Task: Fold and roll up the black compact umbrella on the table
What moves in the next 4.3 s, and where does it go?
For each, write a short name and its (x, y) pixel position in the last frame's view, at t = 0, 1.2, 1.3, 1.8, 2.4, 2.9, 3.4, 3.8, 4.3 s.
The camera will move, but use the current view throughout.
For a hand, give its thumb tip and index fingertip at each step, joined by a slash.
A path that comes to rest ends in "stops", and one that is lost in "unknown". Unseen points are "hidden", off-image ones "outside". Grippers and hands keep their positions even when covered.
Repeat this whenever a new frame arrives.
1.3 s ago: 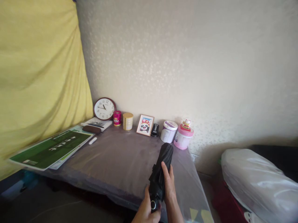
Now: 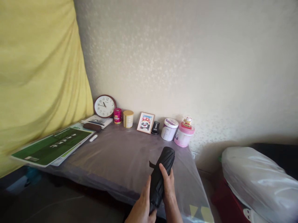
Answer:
black compact umbrella: (160, 180) (158, 180) (158, 180) (155, 173) (154, 173) (153, 175) (151, 176) (150, 175) (145, 173)
left hand: (154, 213)/(149, 177) (158, 199)/(146, 172) (157, 188)/(147, 172) (147, 190)/(152, 170) (147, 190)/(153, 174) (147, 191)/(150, 175) (141, 200)/(144, 175) (134, 202)/(145, 177) (133, 188)/(134, 172)
right hand: (162, 165)/(163, 162) (160, 167)/(160, 165) (161, 167)/(160, 164) (158, 172)/(161, 165) (161, 177)/(160, 177) (151, 170)/(150, 169) (156, 165)/(154, 162) (156, 171)/(152, 166) unknown

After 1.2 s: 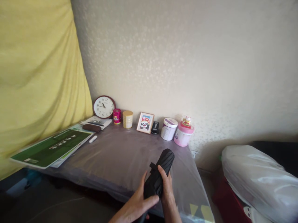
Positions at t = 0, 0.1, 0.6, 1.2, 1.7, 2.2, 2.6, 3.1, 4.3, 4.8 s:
black compact umbrella: (157, 180) (157, 180) (154, 173) (154, 173) (153, 176) (150, 176) (150, 175) (145, 174) (160, 172) (163, 175)
left hand: (158, 199)/(146, 172) (156, 188)/(146, 172) (147, 190)/(152, 171) (147, 190)/(153, 174) (147, 191)/(149, 175) (141, 200)/(143, 175) (134, 203)/(145, 177) (132, 189)/(134, 173) (140, 189)/(141, 178) (147, 200)/(139, 195)
right hand: (160, 167)/(159, 165) (160, 167)/(160, 164) (158, 172)/(161, 165) (160, 177)/(160, 177) (151, 170)/(150, 169) (156, 165)/(153, 163) (156, 171)/(152, 167) unknown

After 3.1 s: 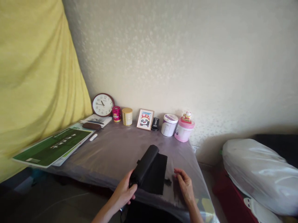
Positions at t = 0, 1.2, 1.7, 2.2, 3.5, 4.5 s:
black compact umbrella: (146, 169) (161, 167) (163, 170) (159, 167) (159, 172) (157, 172)
left hand: (134, 184)/(135, 168) (141, 184)/(142, 173) (148, 195)/(140, 190) (154, 189)/(152, 181) (140, 194)/(146, 169) (142, 195)/(146, 177)

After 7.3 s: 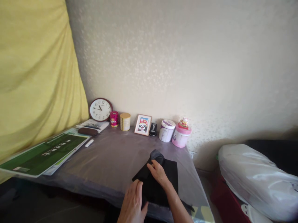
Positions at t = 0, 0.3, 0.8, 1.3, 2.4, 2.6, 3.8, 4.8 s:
left hand: (142, 203)/(143, 182) (141, 212)/(150, 179) (140, 216)/(149, 179) (140, 214)/(148, 180) (140, 210)/(145, 179) (140, 210)/(145, 179) (145, 204)/(151, 178) (141, 209)/(147, 175)
right hand: (148, 164)/(149, 166) (147, 165)/(144, 168) (149, 161)/(147, 162) (147, 165)/(145, 168) (169, 166)/(168, 170) (162, 159)/(161, 162) (146, 164)/(142, 163) (153, 161)/(149, 160)

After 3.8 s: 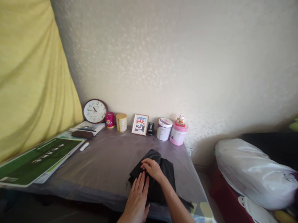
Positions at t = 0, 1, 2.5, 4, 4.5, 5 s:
left hand: (144, 205)/(150, 178) (140, 210)/(146, 176) (140, 205)/(145, 175) (142, 207)/(151, 179) (138, 208)/(145, 176) (138, 207)/(145, 176)
right hand: (144, 164)/(140, 164) (151, 161)/(147, 160) (171, 168)/(170, 166) (143, 163)/(140, 162) (147, 158)/(143, 158) (144, 163)/(141, 164)

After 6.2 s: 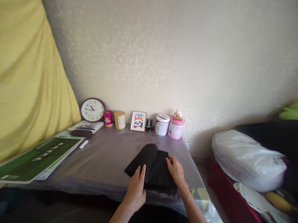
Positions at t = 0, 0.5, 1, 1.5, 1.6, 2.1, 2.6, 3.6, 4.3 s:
left hand: (139, 192)/(144, 166) (139, 193)/(144, 166) (140, 192)/(141, 171) (140, 193)/(148, 170) (139, 195)/(147, 169) (139, 196)/(145, 168) (138, 195)/(145, 168) (138, 191)/(143, 166) (138, 192)/(142, 168)
right hand: (167, 159)/(167, 158) (156, 147)/(155, 149) (147, 150)/(149, 148) (142, 156)/(139, 155) (142, 158)/(138, 158) (149, 146)/(147, 144) (153, 147)/(151, 144) (167, 155)/(167, 162) (148, 143)/(148, 145)

